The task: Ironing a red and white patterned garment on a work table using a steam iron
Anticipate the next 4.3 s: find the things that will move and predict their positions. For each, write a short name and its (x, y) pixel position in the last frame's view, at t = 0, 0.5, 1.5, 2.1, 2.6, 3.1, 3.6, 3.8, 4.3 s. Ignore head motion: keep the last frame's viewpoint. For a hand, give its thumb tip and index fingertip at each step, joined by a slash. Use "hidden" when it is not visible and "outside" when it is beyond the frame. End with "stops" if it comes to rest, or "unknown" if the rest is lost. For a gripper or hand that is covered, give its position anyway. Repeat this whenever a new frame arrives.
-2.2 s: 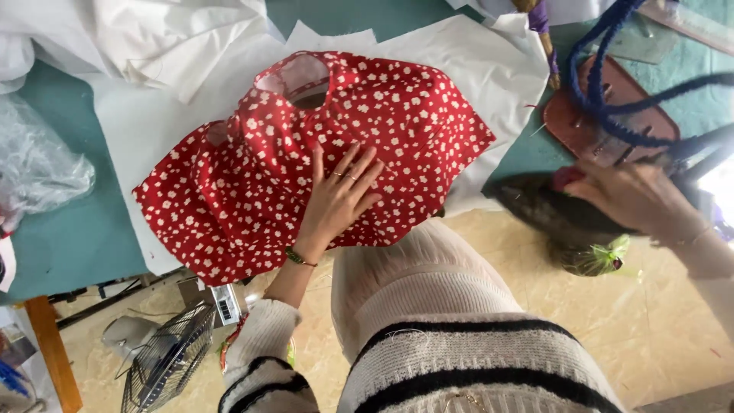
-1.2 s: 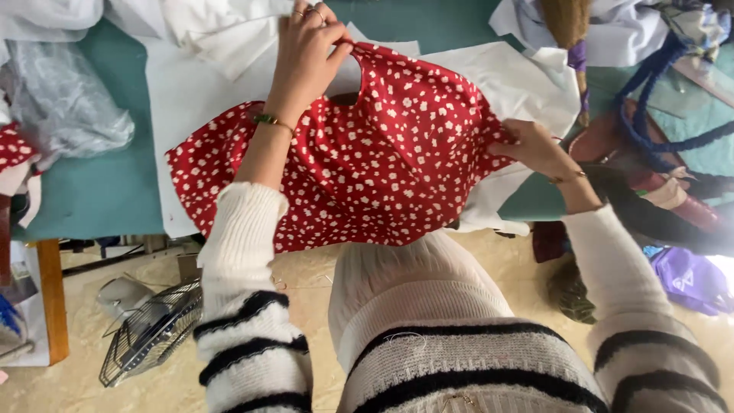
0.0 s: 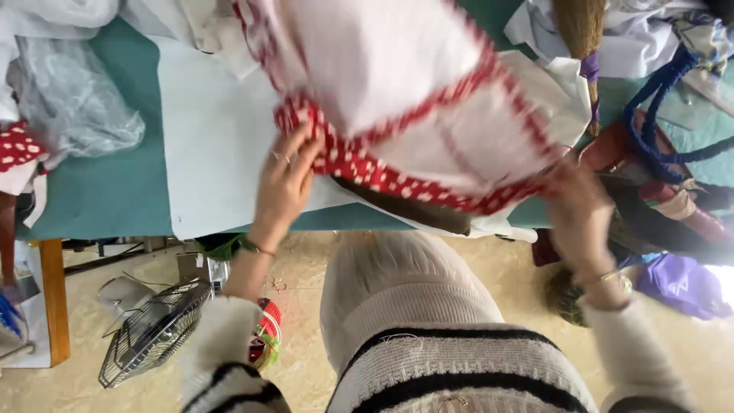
red floral garment with white lining: (396, 103) (378, 134) (374, 137) (369, 131) (369, 127) (369, 133) (373, 143) stops
dark steam iron with red handle: (671, 212) (671, 212) (642, 214) (534, 183) (541, 167) (550, 173) (516, 159) (518, 158) (546, 176)
left hand: (302, 157)/(320, 138) (318, 219)/(317, 196) (422, 208)/(404, 171) (426, 203)/(406, 176) (444, 204)/(427, 172) (432, 191)/(420, 168) (424, 203)/(414, 176) (423, 211)/(411, 180) (423, 185)/(416, 174)
right hand: (546, 184)/(541, 170) (498, 211)/(503, 188) (640, 206)/(653, 176) (524, 160)/(530, 133) (529, 145)/(531, 123) (534, 154)/(532, 124) (495, 142)/(480, 105) (489, 141)/(478, 103) (507, 152)/(505, 116)

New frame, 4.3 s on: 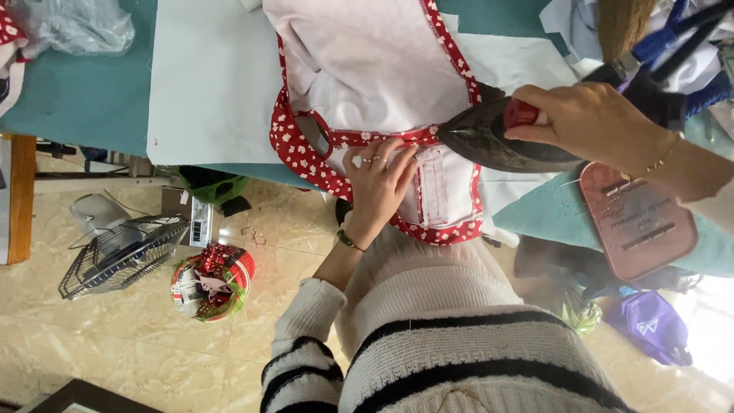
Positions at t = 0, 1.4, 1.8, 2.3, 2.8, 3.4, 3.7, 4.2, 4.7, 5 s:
red floral garment with white lining: (369, 106) (358, 76) (360, 83) (367, 100) (370, 103) (368, 100) (372, 94) (373, 96) (386, 88) (384, 82)
dark steam iron with red handle: (528, 132) (471, 243) (481, 204) (463, 156) (414, 155) (450, 154) (419, 147) (520, 173) (654, 240) (671, 229)
left hand: (415, 160)/(411, 145) (413, 134)/(416, 123) (411, 173)/(414, 142) (369, 171)/(371, 161) (337, 140)/(329, 142) (331, 147)/(315, 129) (320, 146)/(309, 128) (405, 180)/(399, 140) (410, 186)/(404, 145) (337, 127)/(325, 108)
right hand: (510, 141)/(518, 103) (470, 221)/(490, 205) (492, 185)/(512, 165) (455, 166)/(470, 129) (409, 171)/(416, 131) (453, 161)/(463, 124) (414, 164)/(422, 132) (511, 156)/(530, 134) (644, 221)/(663, 212) (670, 188)/(692, 183)

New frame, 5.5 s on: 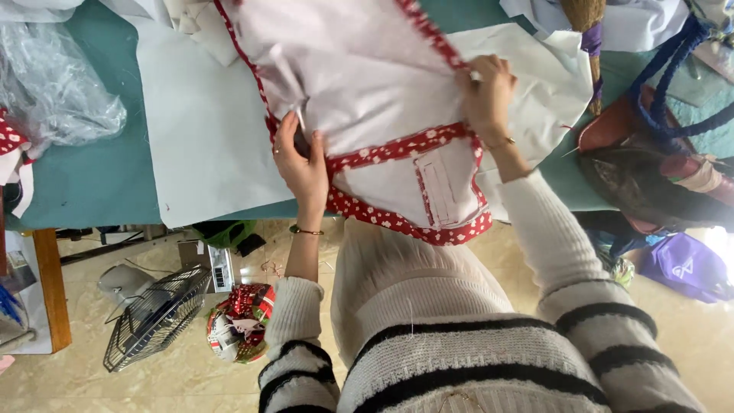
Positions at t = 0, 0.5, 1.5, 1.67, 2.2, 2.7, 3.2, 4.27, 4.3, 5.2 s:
red floral garment with white lining: (367, 115) (400, 116) (402, 116) (398, 119) (398, 116) (394, 103) (390, 99) (397, 109) (396, 109) (402, 97)
dark steam iron with red handle: (671, 186) (671, 186) (671, 186) (664, 184) (619, 196) (448, 144) (438, 144) (506, 159) (511, 161) (658, 188)
left hand: (317, 130)/(294, 113) (378, 131)/(359, 98) (419, 181)/(408, 145) (421, 181)/(406, 144) (424, 182)/(408, 142) (374, 171)/(351, 143) (321, 149)/(310, 135) (405, 168)/(394, 141) (413, 170)/(401, 141) (431, 175)/(414, 137)
right hand: (465, 74)/(466, 80) (521, 113)/(543, 87) (566, 172)/(577, 139) (664, 189)/(713, 149) (632, 179)/(641, 135) (428, 156)/(441, 120) (411, 150)/(429, 115) (488, 156)/(505, 130) (495, 157)/(513, 132) (674, 180)/(685, 169)

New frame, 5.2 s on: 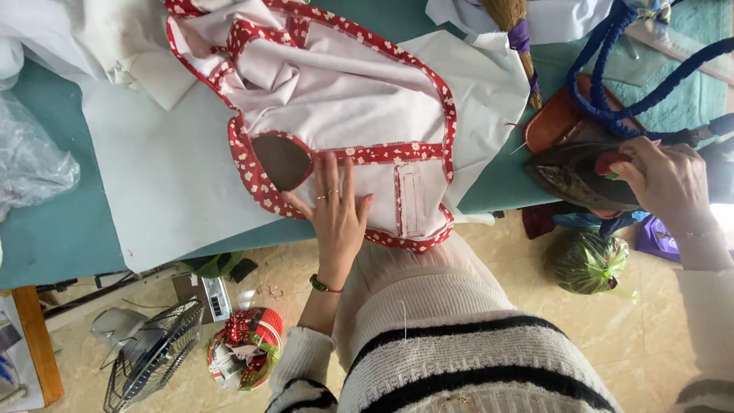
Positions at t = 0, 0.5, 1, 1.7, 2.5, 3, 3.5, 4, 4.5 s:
red floral garment with white lining: (333, 120) (332, 124) (335, 129) (331, 108) (313, 101) (317, 100) (315, 98) (320, 113) (314, 108)
dark steam iron with red handle: (608, 174) (608, 174) (608, 174) (608, 174) (608, 174) (608, 174) (608, 174) (604, 178) (470, 185)
left hand: (375, 192)/(351, 157) (283, 188)/(236, 177) (242, 186)/(249, 192) (204, 115)/(223, 104) (300, 155)/(268, 129) (344, 211)/(337, 171) (340, 196)/(327, 160) (336, 172)/(327, 139) (288, 158)/(269, 130)
right hand: (616, 166)/(628, 153) (489, 158)/(493, 131) (460, 145)/(466, 122) (486, 72)/(478, 71) (377, 188)/(378, 140) (427, 164)/(425, 143) (418, 152)/(424, 145) (597, 182)/(618, 140) (476, 178)/(480, 146)

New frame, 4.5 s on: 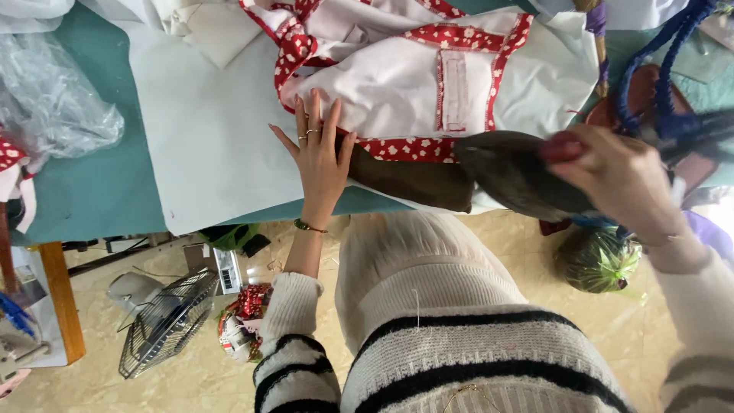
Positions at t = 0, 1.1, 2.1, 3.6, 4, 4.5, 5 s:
red floral garment with white lining: (390, 78) (374, 56) (385, 63) (392, 75) (350, 81) (352, 70) (352, 71)
dark steam iron with red handle: (548, 172) (393, 109) (365, 141) (471, 200) (535, 226) (424, 169) (446, 177)
left hand: (355, 130)/(340, 99) (293, 112)/(285, 102) (282, 113)/(293, 124) (286, 106)/(292, 124) (206, 77)/(214, 86) (279, 123)/(261, 113) (287, 119)/(265, 103)
right hand: (557, 164)/(565, 132) (367, 107)/(392, 76) (332, 134)/(361, 112) (452, 209)/(476, 179) (530, 228)/(553, 206) (396, 186)/(418, 158) (426, 193)/(453, 174)

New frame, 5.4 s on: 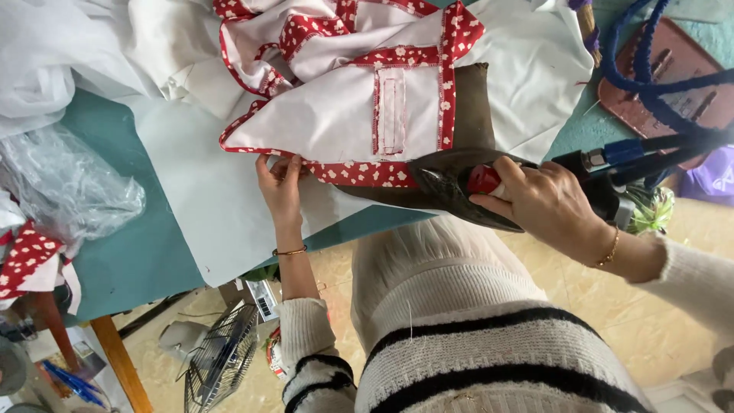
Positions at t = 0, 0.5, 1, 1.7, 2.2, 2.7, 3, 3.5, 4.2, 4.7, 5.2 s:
red floral garment with white lining: (350, 89) (355, 95) (355, 90) (357, 96) (347, 102) (346, 112) (365, 116) (423, 78) (389, 54) (396, 76) (382, 72)
dark steam iron with red handle: (493, 187) (551, 198) (707, 116) (696, 122) stops
left hand: (296, 156)/(273, 147) (407, 193)/(387, 164) (429, 196)/(438, 176) (320, 167)/(325, 156) (281, 160)/(287, 136) (349, 160)/(348, 166) (402, 180)/(385, 184) (362, 105)/(345, 124) (346, 140)/(358, 128) (383, 184)/(372, 170) (430, 163)/(403, 123)
right hand: (477, 199)/(504, 178) (552, 207)/(562, 185) (717, 109)/(730, 84) (408, 201)/(401, 170) (345, 207)/(330, 166) (342, 201)/(374, 144) (465, 157)/(470, 138) (596, 8)/(595, 18) (511, 75)/(513, 79) (517, 116)/(511, 118) (418, 68)/(431, 70)

